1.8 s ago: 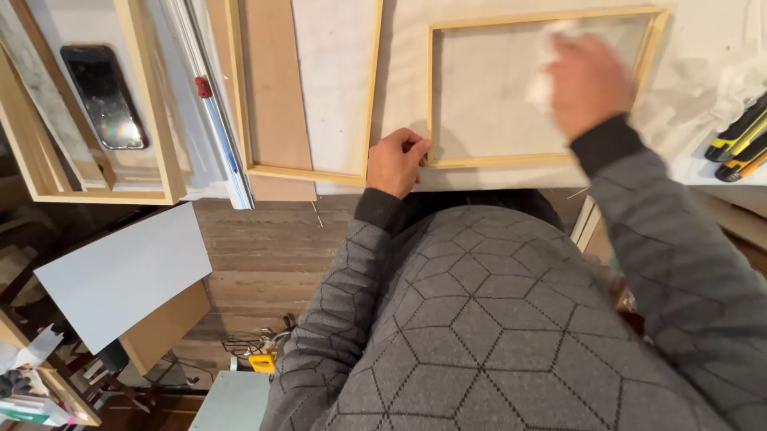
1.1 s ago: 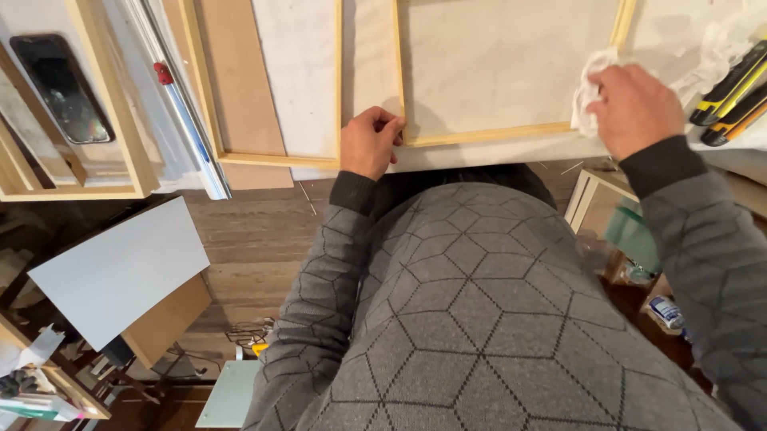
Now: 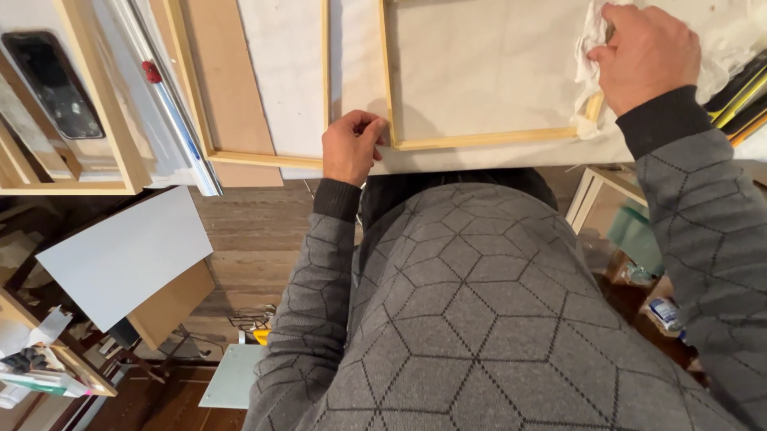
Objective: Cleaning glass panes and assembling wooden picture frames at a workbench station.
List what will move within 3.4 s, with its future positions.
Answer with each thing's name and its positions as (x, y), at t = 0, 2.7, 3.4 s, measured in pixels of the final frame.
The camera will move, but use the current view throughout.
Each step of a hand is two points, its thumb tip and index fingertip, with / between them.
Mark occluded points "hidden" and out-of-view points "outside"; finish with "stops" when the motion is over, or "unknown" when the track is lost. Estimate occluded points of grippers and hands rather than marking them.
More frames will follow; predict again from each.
wooden frame with glass pane: (497, 62) (526, 77) (549, 76)
left hand: (381, 119)/(383, 125) (378, 123)/(381, 104) (357, 98)/(361, 77)
right hand: (595, 51)/(607, 23) (668, 93)/(671, 58) (733, 62)/(711, 55)

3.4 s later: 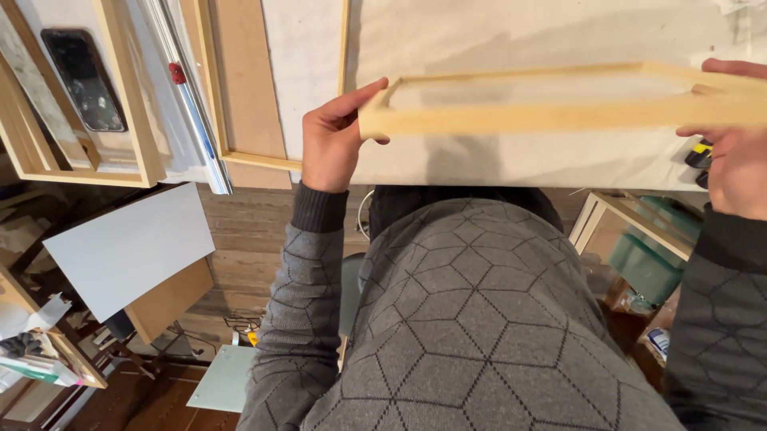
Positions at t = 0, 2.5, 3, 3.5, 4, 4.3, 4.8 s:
wooden frame with glass pane: (557, 98) (545, 81) (552, 86) (504, 81) stops
empty wooden frame: (273, 60) (273, 60) (273, 60) (273, 60) (273, 60) (273, 60) (290, 44)
left hand: (377, 107)/(382, 88) (378, 110)/(385, 88) (363, 117)/(366, 87) (389, 116)/(390, 89) (396, 117)/(391, 90) (397, 118)/(391, 89) (362, 106)/(326, 73)
right hand: (729, 97)/(709, 90) (713, 102)/(710, 82) (764, 85)/(750, 44) (603, 118)/(610, 87) (594, 115)/(603, 85) stops

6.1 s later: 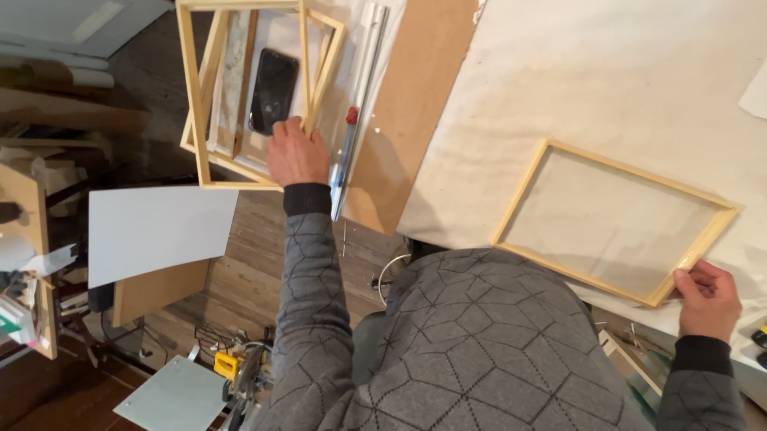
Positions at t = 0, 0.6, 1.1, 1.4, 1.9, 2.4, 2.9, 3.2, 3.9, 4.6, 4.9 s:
wooden frame with glass pane: (609, 221) (615, 216) (617, 237) (610, 239) (619, 234) (629, 231) stops
empty wooden frame: (249, 93) (239, 80) (262, 78) (262, 78) (262, 78) (262, 78) (262, 78) (262, 78) (261, 71) (262, 76) (264, 82)
mottled white wooden block: (231, 78) (231, 78) (239, 66) (239, 56) outside (408, 100) (377, 100) (368, 117) stops
left hand: (314, 133)/(297, 122) (308, 129)/(297, 121) (261, 87)/(229, 71) (250, 87)/(222, 73) (197, 53)/(131, 6) (419, 125)/(393, 94) (384, 125)/(360, 100) (359, 117)/(336, 98) (327, 130)/(309, 113) stops
right hand: (678, 274)/(691, 270) (682, 270)/(696, 267) (685, 284)/(698, 283) (683, 285)/(697, 282) (690, 284)/(703, 282) (696, 283)/(711, 281) (695, 283)/(711, 281) stops

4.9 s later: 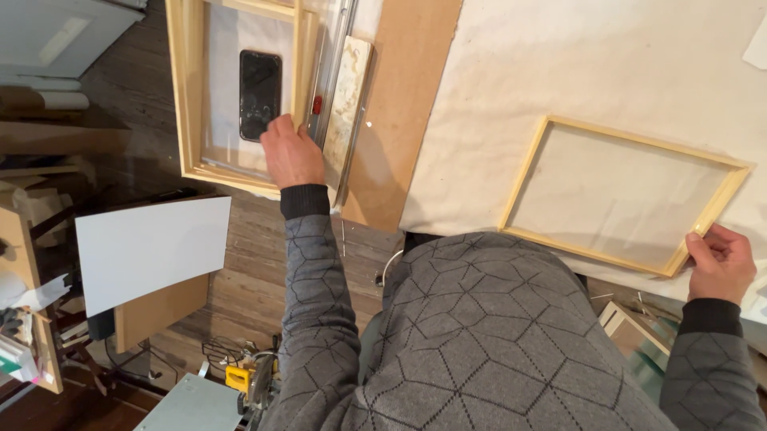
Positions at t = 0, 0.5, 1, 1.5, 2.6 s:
empty wooden frame: (236, 84) (231, 82) (226, 82) (230, 84) (260, 98)
empty wooden frame: (242, 93) (237, 90) (234, 89) (237, 92) (273, 87)
left hand: (304, 128)/(291, 118) (304, 115)/(289, 109) (296, 116)/(283, 117) (298, 111)/(286, 114) (292, 89)/(264, 91)

